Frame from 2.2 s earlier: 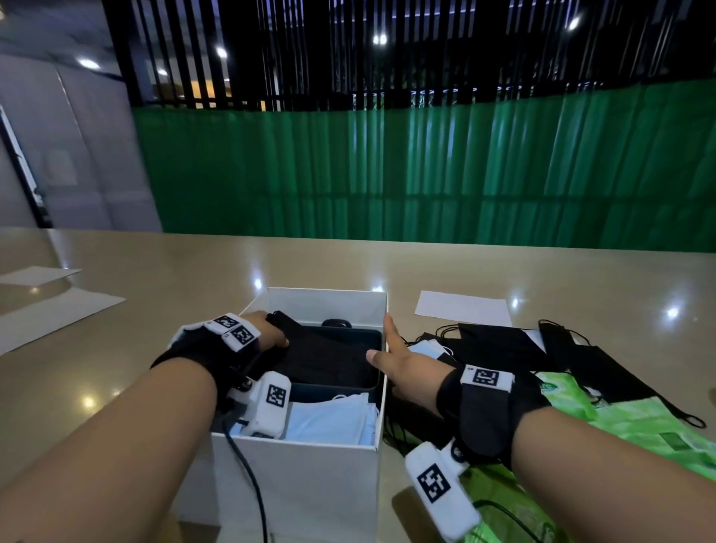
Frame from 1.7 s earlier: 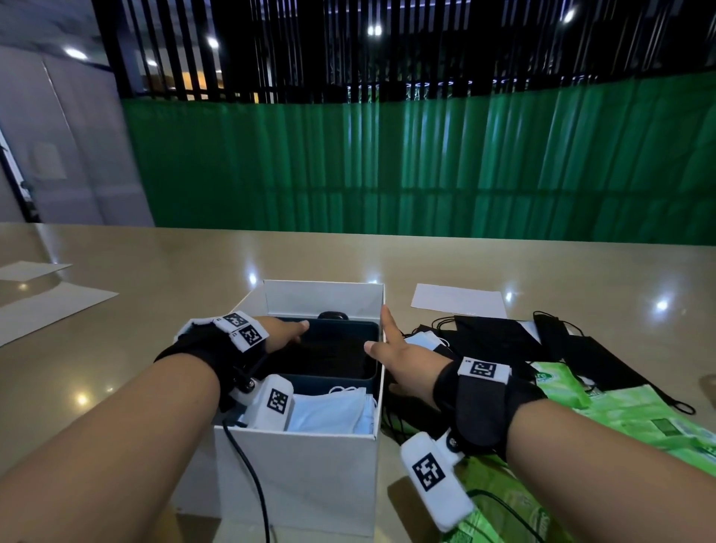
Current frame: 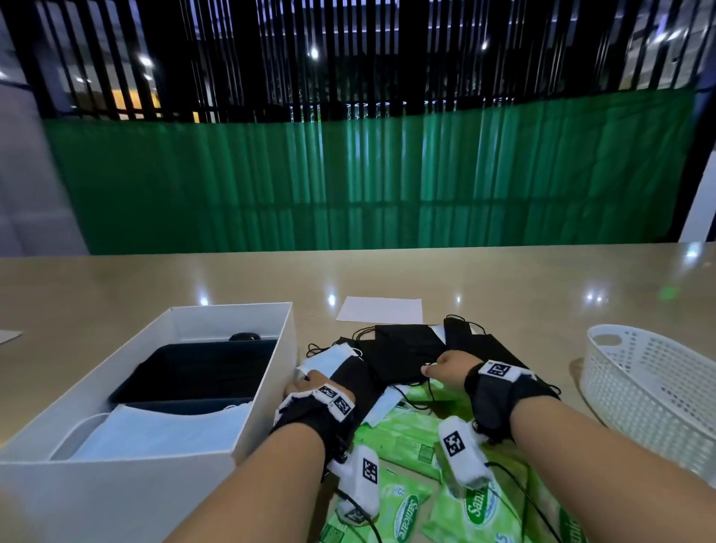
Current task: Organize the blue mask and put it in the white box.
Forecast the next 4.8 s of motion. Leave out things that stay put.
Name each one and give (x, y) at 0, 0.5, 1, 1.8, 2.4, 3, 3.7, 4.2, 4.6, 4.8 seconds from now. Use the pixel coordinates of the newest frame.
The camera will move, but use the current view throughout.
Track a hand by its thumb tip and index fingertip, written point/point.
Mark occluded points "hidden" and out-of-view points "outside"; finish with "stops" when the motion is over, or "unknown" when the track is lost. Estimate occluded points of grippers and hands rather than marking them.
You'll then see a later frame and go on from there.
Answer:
bunch of blue masks: (342, 367) (345, 368) (352, 365) (431, 438) (473, 412) (503, 414) (484, 385) (435, 404) (428, 405) (395, 357)
black pleated mask: (360, 386) (362, 387) (365, 391) (395, 424) (437, 389) (387, 410) (388, 446) (336, 455) stops
bunch of black masks: (403, 356) (398, 356) (396, 358) (502, 413) (524, 461) (490, 464) (523, 475) (491, 467) stops
right hand: (420, 367)/(435, 376) (404, 363)/(431, 363) (405, 367)/(419, 382) (550, 426)/(542, 422) (473, 401)/(457, 387) (524, 419)/(520, 421) (502, 388)/(490, 384) (449, 428)/(452, 385) (441, 415)/(424, 387) (424, 392)/(422, 388)

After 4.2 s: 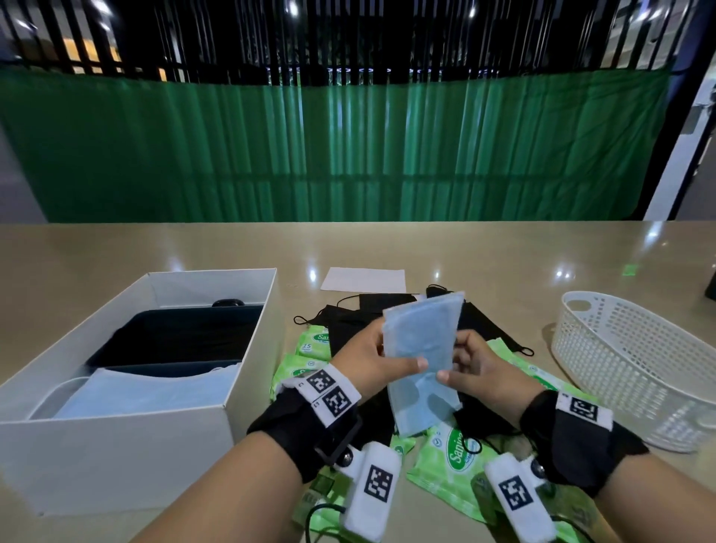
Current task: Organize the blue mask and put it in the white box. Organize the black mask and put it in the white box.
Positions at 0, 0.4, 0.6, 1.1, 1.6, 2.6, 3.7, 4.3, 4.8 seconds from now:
bunch of blue masks: (422, 360) (414, 362) (384, 316) (242, 276) (117, 348) (160, 390) stops
black pleated mask: (375, 416) (375, 416) (375, 416) (375, 416) (375, 416) (375, 416) (373, 395) (374, 397) (386, 347)
bunch of black masks: (481, 416) (481, 416) (481, 416) (481, 416) (481, 416) (481, 416) (472, 382) (461, 390) (480, 363)
left hand: (434, 367)/(420, 328) (414, 334)/(416, 327) (379, 280)/(379, 281) (180, 243)/(186, 211) (27, 332)/(49, 294) (165, 339)/(166, 359) (363, 390)/(334, 362) (357, 391)/(345, 386) (368, 345)/(371, 333)
right hand: (435, 380)/(437, 344) (426, 372)/(411, 346) (411, 350)/(409, 347) (310, 281)/(304, 289) (224, 357)/(221, 321) (231, 355)/(221, 327) (477, 377)/(502, 373) (478, 388)/(486, 368) (501, 361)/(496, 357)

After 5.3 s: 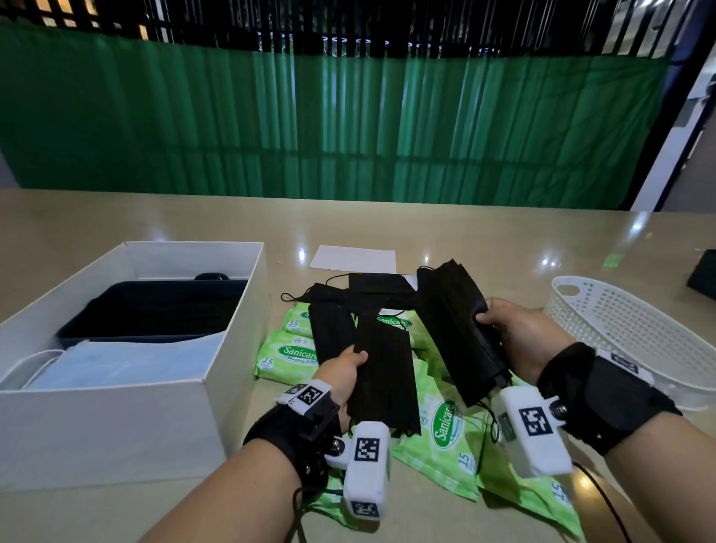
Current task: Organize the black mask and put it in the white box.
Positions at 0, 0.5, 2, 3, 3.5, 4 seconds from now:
bunch of black masks: (461, 330) (391, 367) (406, 366) (430, 368) (428, 369) (430, 377)
black face mask: (331, 329) (331, 329) (331, 329) (325, 320) (322, 315) (420, 293)
left hand: (368, 358)/(372, 346) (356, 324)/(378, 358) (393, 346)/(405, 333) unknown
right hand: (478, 317)/(473, 313) (411, 370)/(392, 349) (404, 367)/(391, 353) (433, 368)/(428, 355) (432, 367)/(426, 353) (435, 364)/(427, 348)

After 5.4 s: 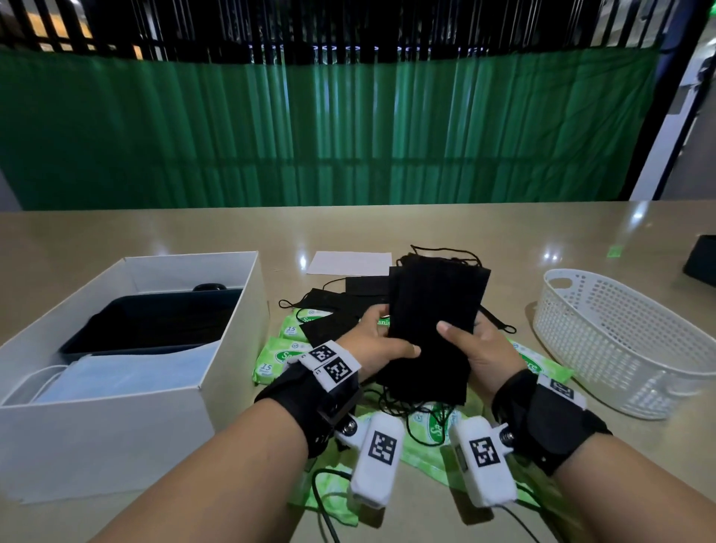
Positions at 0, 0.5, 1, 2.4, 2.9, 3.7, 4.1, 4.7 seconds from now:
bunch of black masks: (434, 330) (440, 324) (456, 324) (418, 324) (418, 363) (366, 330) (371, 335) (400, 333)
black face mask: (333, 326) (350, 348) (351, 340) hidden hidden hidden hidden hidden
left hand: (417, 354)/(397, 316) (362, 374)/(321, 345) (344, 361)/(338, 362) (411, 325)/(410, 297) (430, 357)/(414, 316) (335, 323)/(334, 314) (345, 325)/(345, 318) (376, 321)/(372, 293)
right hand: (437, 326)/(432, 306) (443, 313)/(440, 295) (459, 312)/(451, 294) (412, 313)/(415, 285) (433, 346)/(407, 325) (458, 322)/(462, 334) (443, 336)/(448, 352) (434, 339)/(428, 364)

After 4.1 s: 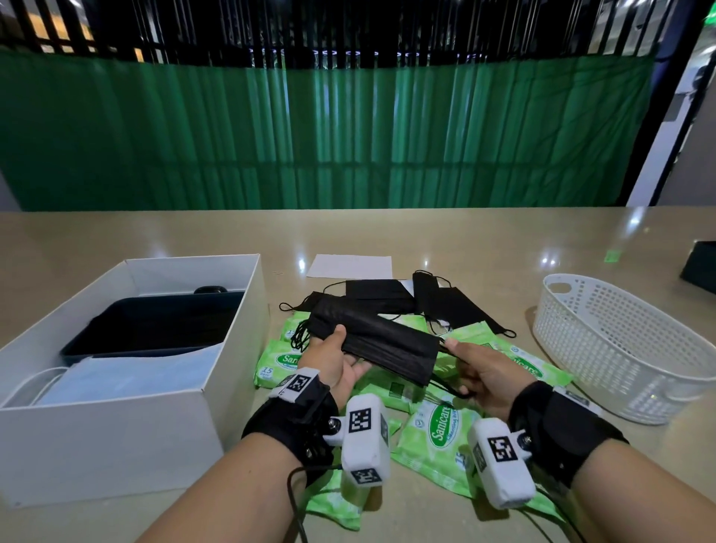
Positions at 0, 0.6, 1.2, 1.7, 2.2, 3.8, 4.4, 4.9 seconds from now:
bunch of black masks: (373, 338) (402, 337) (412, 337) (413, 340) (413, 331) (175, 320) stops
left hand: (347, 328)/(347, 321) (378, 324)/(374, 296) (374, 332)/(382, 338) (331, 304)/(333, 314) (341, 270)/(360, 257) (169, 236)/(170, 243) (387, 296)/(374, 305) (367, 324)/(347, 309)
right hand: (444, 340)/(449, 356) (435, 343)/(429, 367) (446, 334)/(424, 340) (442, 344)/(432, 344) (451, 340)/(447, 352) (306, 268)/(301, 267) (480, 296)/(482, 300) (458, 302)/(472, 316)

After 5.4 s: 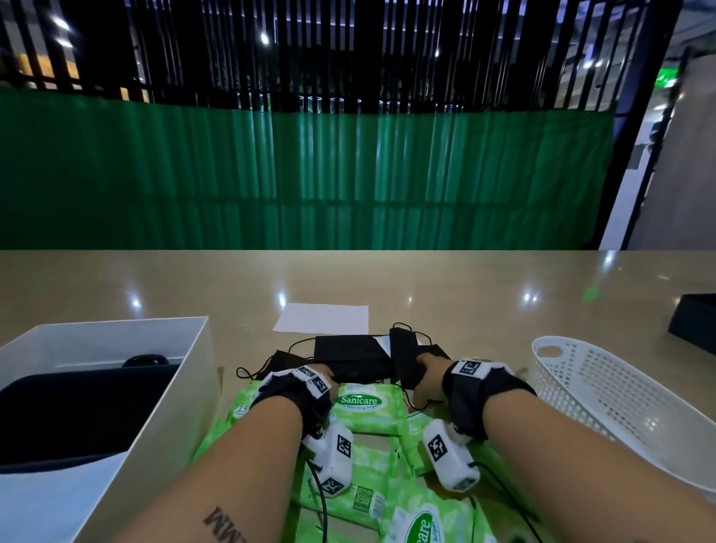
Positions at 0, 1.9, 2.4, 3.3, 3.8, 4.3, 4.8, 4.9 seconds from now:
black face mask: (286, 364) (291, 363) (334, 383) (303, 422) (308, 418) (322, 424) stops
black face mask: (404, 354) (404, 352) (394, 408) (387, 484) (373, 478) (328, 329) hidden hidden
blue face mask: (383, 345) (382, 345) (422, 434) (312, 483) stops
left hand: (329, 384)/(328, 373) (324, 373)/(328, 373) (323, 373)/(331, 379) (303, 428)/(293, 424) (303, 400)/(312, 401) (300, 404)/(306, 381) (309, 402)/(318, 391) (306, 402)/(310, 388)
right hand: (415, 404)/(422, 357) (424, 369)/(417, 364) (446, 420)/(425, 421) (389, 487)/(416, 483) (389, 452)/(409, 466) (358, 321)/(342, 318) (350, 379)/(348, 376) (382, 352)/(381, 355)

